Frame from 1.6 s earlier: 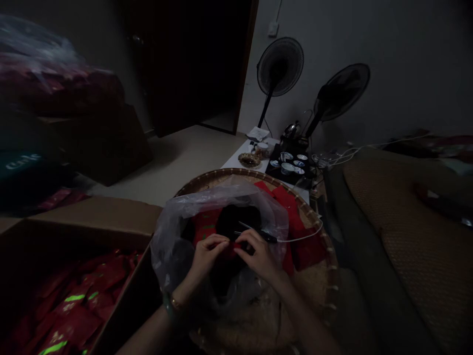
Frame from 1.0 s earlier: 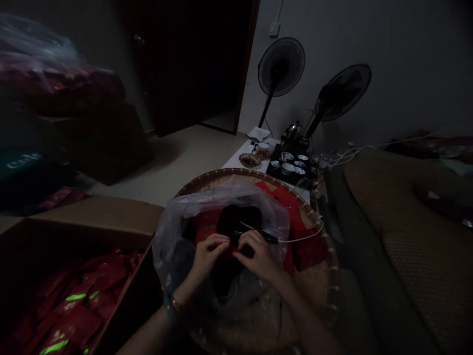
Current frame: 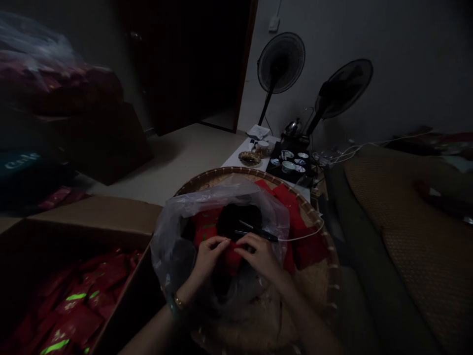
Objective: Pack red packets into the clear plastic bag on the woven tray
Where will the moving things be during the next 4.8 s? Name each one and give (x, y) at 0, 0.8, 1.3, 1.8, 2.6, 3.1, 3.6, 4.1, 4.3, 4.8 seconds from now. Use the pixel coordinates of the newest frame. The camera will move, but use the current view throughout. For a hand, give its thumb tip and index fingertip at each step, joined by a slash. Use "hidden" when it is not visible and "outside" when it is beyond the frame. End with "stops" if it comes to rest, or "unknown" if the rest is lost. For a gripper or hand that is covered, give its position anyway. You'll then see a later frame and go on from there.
red foil packet: (231, 255) (232, 252) (228, 244) (238, 247) (236, 246) (237, 246) (238, 244) (237, 245) stops
black corded handheld heat sealer: (258, 233) (258, 233) (257, 227) (252, 226) (251, 227) (252, 228) (252, 226) (251, 226) (254, 223) (256, 231)
left hand: (229, 242)/(230, 243) (240, 248)/(239, 247) (237, 244)/(234, 238) (247, 246)/(245, 237) (237, 233)/(240, 239) (238, 233)/(241, 240) (237, 232)/(240, 238) (237, 231)/(238, 240) (235, 230)/(236, 239) (232, 232)/(236, 237)
right hand: (235, 248)/(235, 245) (242, 232)/(240, 229) (251, 230)/(249, 216) (246, 229)/(242, 222) (246, 230)/(243, 223) (248, 230)/(244, 223) (248, 229)/(244, 221) (247, 229)/(244, 222) (250, 227)/(247, 219) (242, 224)/(241, 225)

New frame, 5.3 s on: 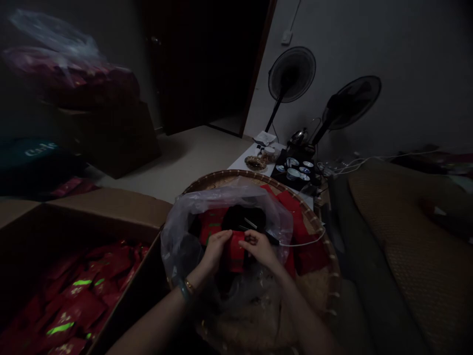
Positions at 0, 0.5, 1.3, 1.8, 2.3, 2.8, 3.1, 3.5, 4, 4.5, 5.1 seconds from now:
red foil packet: (235, 251) (119, 228) hidden hidden hidden hidden hidden hidden hidden hidden hidden
red foil packet: hidden (215, 236) (226, 244) (229, 248) (228, 248) (229, 248) (230, 246) (233, 244) (231, 244) (224, 245) (219, 242)
left hand: (234, 232)/(236, 237) (170, 230)/(172, 217) (225, 244)/(227, 247) (227, 245)/(229, 248) (226, 244)/(229, 245) (226, 247)/(229, 248) (223, 246)/(226, 248) (224, 245)/(227, 246) (217, 248)/(223, 238) (227, 247)/(229, 240) (219, 246)/(224, 236)
right hand: (239, 240)/(241, 236) (236, 234)/(234, 232) (236, 234)/(231, 223) (238, 237)/(233, 225) (238, 236)/(236, 233) (237, 241)/(237, 244) (242, 241)/(243, 244) (239, 239)/(239, 238) (235, 248)/(228, 243) (231, 260)/(226, 265) (225, 254)/(221, 256)

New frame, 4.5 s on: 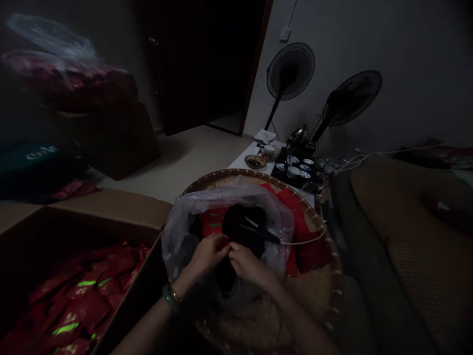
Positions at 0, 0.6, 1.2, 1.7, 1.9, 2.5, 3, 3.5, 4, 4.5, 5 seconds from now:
right hand: (233, 259)/(228, 265) (227, 254)/(223, 256) (233, 243)/(225, 224) (227, 240)/(223, 228) (228, 238)/(224, 228) (240, 237)/(239, 234) (230, 244)/(230, 233) (234, 249)/(228, 247) (235, 247)/(230, 246) (234, 253)/(230, 245) (239, 243)/(232, 239)

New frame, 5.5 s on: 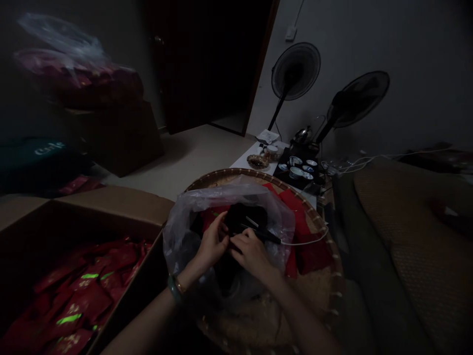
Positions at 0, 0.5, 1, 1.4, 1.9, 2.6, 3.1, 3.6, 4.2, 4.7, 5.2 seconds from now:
red foil packet: (228, 243) (235, 243) (235, 242) (235, 251) (237, 251) (234, 245) (236, 249) (237, 244) (237, 246) (238, 251) (233, 251)
left hand: (226, 238)/(228, 213) (234, 258)/(236, 231) (241, 255)/(240, 249) (242, 250)/(242, 252) (243, 254)/(242, 251) (239, 253)/(238, 243) (242, 239)/(239, 244) (242, 261)/(238, 236) (240, 258)/(240, 247) (239, 258)/(245, 247) (236, 258)/(242, 251)
right hand: (230, 250)/(228, 246) (238, 237)/(237, 241) (239, 240)/(240, 245) (241, 241)/(247, 248) (241, 251)/(242, 249) (260, 241)/(257, 237) (242, 238)/(242, 237) (251, 229)/(244, 232) (253, 243)/(245, 242) (251, 254)/(248, 255) (249, 254)/(244, 253)

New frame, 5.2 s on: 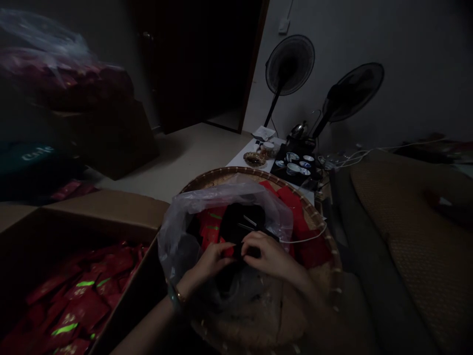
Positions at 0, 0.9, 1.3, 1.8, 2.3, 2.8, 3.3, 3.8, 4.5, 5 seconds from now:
left hand: (233, 260)/(239, 252) (237, 257)/(239, 254) (238, 257)/(239, 250) (238, 259)/(239, 247) (237, 255)/(237, 247) (237, 249)/(236, 250) (233, 235)/(230, 247) (238, 240)/(237, 242) (240, 240)/(238, 244) (247, 259)/(243, 252)
right hand: (246, 256)/(241, 255) (242, 242)/(244, 245) (244, 243)/(241, 245) (248, 241)/(244, 239) (252, 248)/(246, 239) (241, 251)/(241, 254) (240, 240)/(244, 237) (241, 237)/(243, 239) (238, 237)/(239, 239) (229, 236)/(234, 241)

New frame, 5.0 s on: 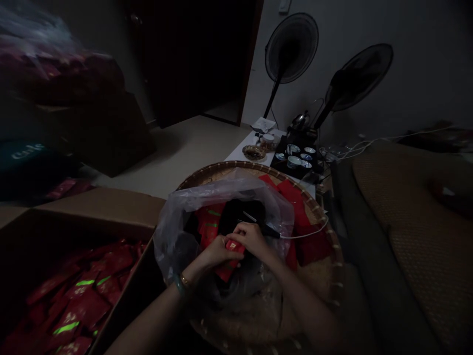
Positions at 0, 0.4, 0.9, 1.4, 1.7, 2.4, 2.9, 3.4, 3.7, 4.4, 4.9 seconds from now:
red foil packet: (230, 258) (230, 248) (228, 238) (238, 244) (238, 246) (237, 242) (236, 246) (232, 243) (231, 251) (224, 267) hidden
black corded handheld heat sealer: (261, 226) (261, 225) (260, 219) (251, 226) (250, 226) (255, 225) (252, 225) (257, 225) (258, 230) stops
left hand: (246, 257)/(242, 250) (243, 246)/(238, 244) (239, 235)/(236, 231) (250, 239)/(246, 237) (250, 240)/(247, 237) (249, 243)/(244, 240) (249, 242)/(244, 240) (244, 241)/(240, 237) (237, 235)/(236, 234) (221, 261)/(223, 261) (136, 260)/(147, 236)
right hand: (228, 234)/(233, 239) (242, 222)/(241, 218) (255, 227)/(254, 211) (247, 234)/(244, 222) (247, 233)/(244, 224) (255, 232)/(250, 219) (250, 233)/(247, 223) (250, 226)/(248, 216) (238, 232)/(240, 236) (225, 264)/(227, 251) (220, 246)/(221, 239)

